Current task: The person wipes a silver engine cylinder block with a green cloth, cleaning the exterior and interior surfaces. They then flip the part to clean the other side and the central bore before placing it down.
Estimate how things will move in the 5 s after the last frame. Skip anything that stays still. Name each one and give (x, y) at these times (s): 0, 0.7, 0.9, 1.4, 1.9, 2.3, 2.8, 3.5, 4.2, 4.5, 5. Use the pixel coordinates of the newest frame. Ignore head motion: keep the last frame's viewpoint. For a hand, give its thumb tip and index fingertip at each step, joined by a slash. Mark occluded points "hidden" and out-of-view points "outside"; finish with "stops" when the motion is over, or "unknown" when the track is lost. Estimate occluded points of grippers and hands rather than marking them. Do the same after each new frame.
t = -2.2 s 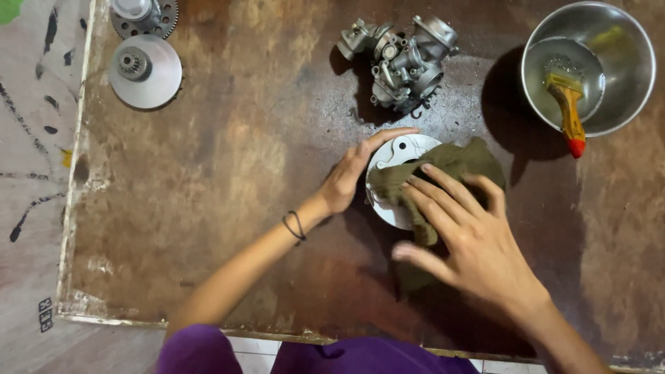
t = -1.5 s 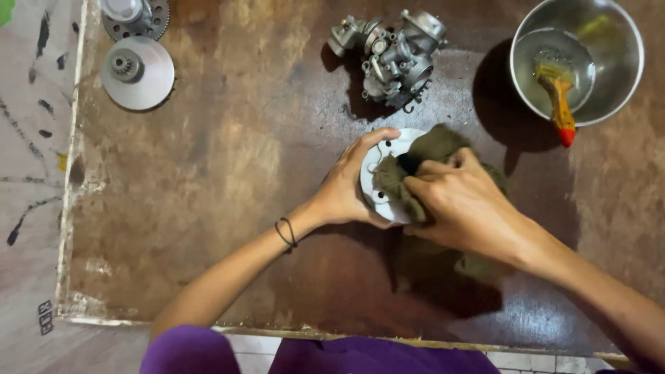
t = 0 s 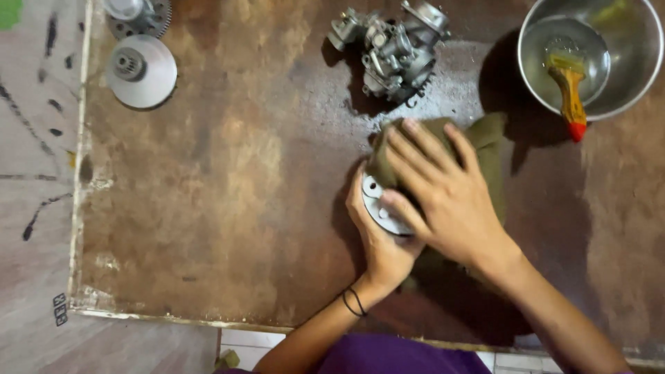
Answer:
silver engine cylinder block: (405, 187) (409, 172) (408, 174) (408, 176) (413, 179) (409, 179) (412, 177) (412, 180) (413, 175) (409, 179) (410, 181)
olive green cloth: (452, 171) (444, 174) (443, 176) (442, 181) (443, 187) (439, 183) (442, 183) (454, 197) (456, 180) (452, 184) (452, 197)
left hand: (433, 215)/(362, 173) (411, 213)/(373, 170) (418, 210)/(381, 170) (412, 210)/(367, 173) (424, 216)/(362, 173) (431, 224)/(360, 174) (426, 216)/(362, 171) (427, 215)/(362, 171) (428, 218)/(361, 173) (419, 212)/(363, 170) (423, 214)/(358, 174)
right hand: (385, 197)/(387, 150) (385, 232)/(379, 188) (377, 224)/(374, 179) (375, 221)/(381, 183) (406, 238)/(422, 193) (404, 241)/(404, 193) (414, 246)/(404, 204) (431, 252)/(424, 224) (422, 235)/(414, 204) (430, 240)/(412, 206) (428, 251)/(419, 221)

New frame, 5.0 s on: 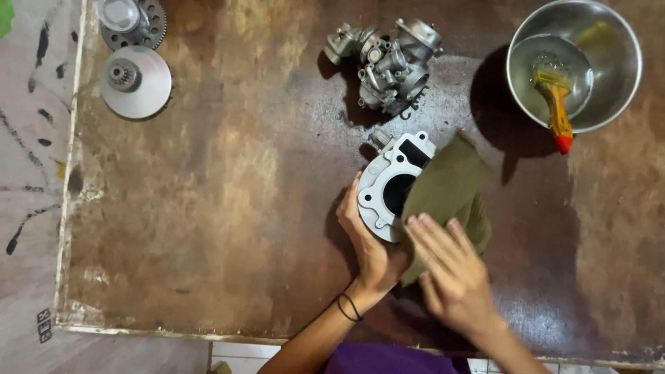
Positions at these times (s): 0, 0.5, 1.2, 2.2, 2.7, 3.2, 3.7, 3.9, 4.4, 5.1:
olive green cloth: (447, 203) (450, 210) (448, 197) (451, 222) (443, 239) (442, 243) (444, 241) stops
left hand: (419, 219)/(354, 181) (421, 222)/(356, 184) (422, 227)/(356, 187) (438, 233)/(357, 184) (424, 230)/(356, 184) (431, 227)/(355, 184) (427, 229)/(354, 182) (434, 235)/(357, 182) (432, 231)/(356, 184) (415, 221)/(356, 182)
right hand: (425, 256)/(416, 227) (433, 256)/(428, 232) (436, 257)/(423, 226) (430, 252)/(425, 202) (426, 265)/(419, 219) (454, 254)/(427, 226) (452, 250)/(432, 221) (454, 255)/(436, 226) (449, 252)/(432, 231) (454, 253)/(436, 235)

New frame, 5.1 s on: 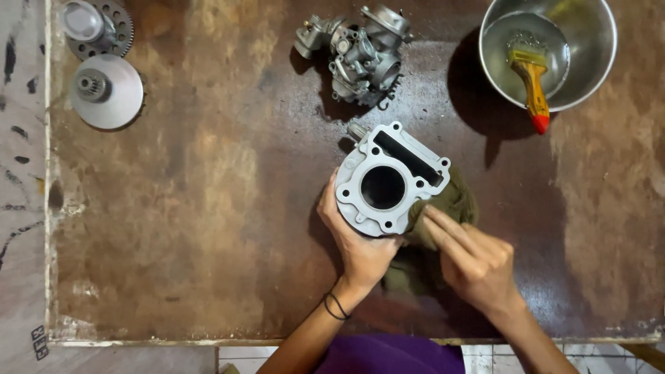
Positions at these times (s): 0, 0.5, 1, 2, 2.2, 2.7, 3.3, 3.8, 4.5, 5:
silver engine cylinder block: (387, 181) (393, 182) (401, 176) (401, 171) stops
olive green cloth: (433, 229) (436, 227) (438, 231) (446, 209) (442, 213) (443, 221) (432, 230) (429, 236) stops
left hand: (399, 213)/(335, 177) (369, 231)/(327, 161) (376, 227)/(382, 126) (400, 218)/(356, 135) (401, 212)/(352, 135) (408, 221)/(350, 131) (387, 186)/(355, 123) (389, 194)/(357, 124) (392, 197)/(351, 123) (390, 190)/(350, 126)
right hand: (442, 242)/(422, 225) (423, 250)/(398, 226) (446, 223)/(424, 200) (438, 233)/(422, 204) (429, 231)/(414, 205) (421, 237)/(405, 208) (385, 243)/(365, 197) (383, 252)/(366, 205) (386, 253)/(368, 204) (381, 245)/(367, 196)

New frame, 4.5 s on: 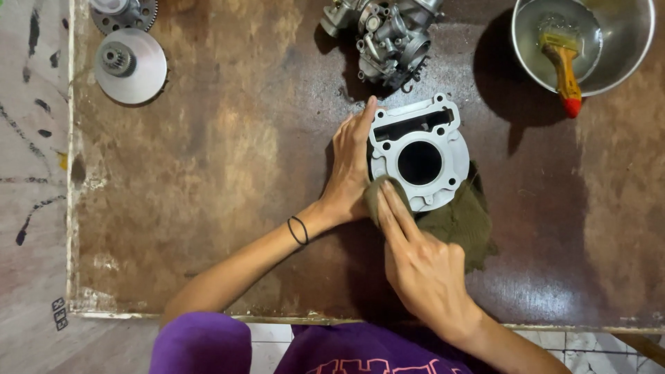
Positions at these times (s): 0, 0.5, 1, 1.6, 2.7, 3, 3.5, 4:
olive green cloth: (443, 221) (446, 223) (438, 226) (433, 211) (446, 230) (461, 219) (445, 226) (442, 230)
left hand: (406, 183)/(368, 105) (404, 175)/(367, 107) (403, 176)/(367, 107) (405, 206)/(381, 101) (399, 209)/(389, 99) (396, 211)/(386, 100) (395, 213)/(373, 91) (393, 212)/(369, 89)
right hand: (399, 239)/(382, 188) (393, 230)/(382, 181) (405, 251)/(385, 204) (440, 214)/(431, 168) (477, 202)/(470, 157) (480, 157)/(452, 108) (447, 153)/(400, 118) (470, 159)/(428, 129)

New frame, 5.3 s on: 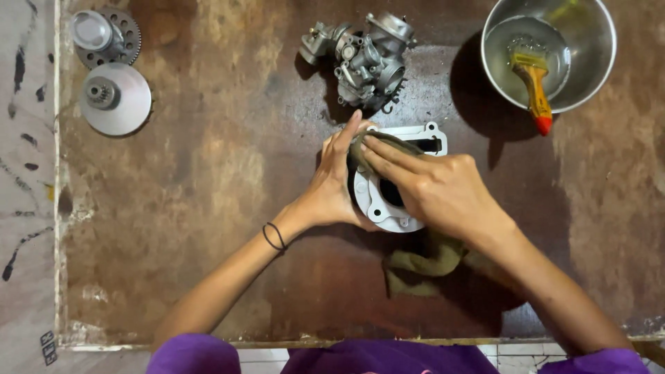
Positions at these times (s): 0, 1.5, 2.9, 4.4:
olive green cloth: (426, 244) (426, 236) (425, 224) (430, 234)
left hand: (382, 227)/(350, 115) (382, 226)/(349, 114) (383, 221)/(363, 118) (382, 226)/(363, 122)
right hand: (409, 177)/(371, 148) (414, 216)/(407, 203) (397, 228)/(382, 182) (422, 146)/(408, 128)

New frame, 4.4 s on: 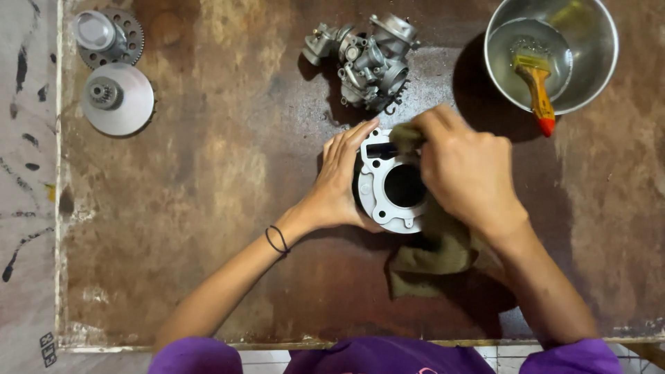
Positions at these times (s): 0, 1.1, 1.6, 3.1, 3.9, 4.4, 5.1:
olive green cloth: (436, 234) (442, 219) (434, 245) (430, 245) (445, 236) (444, 235) (434, 235)
left hand: (387, 225)/(370, 120) (387, 225)/(372, 120) (387, 225)/(372, 120) (386, 224)/(372, 119) (386, 225)/(373, 120) (385, 224)/(372, 120) (384, 194)/(371, 120)
right hand: (428, 145)/(415, 127) (438, 246)/(412, 197) (462, 240)/(440, 203) (458, 216)/(444, 174) (424, 264)/(418, 228) (417, 269)/(401, 236) (384, 252)/(365, 212)

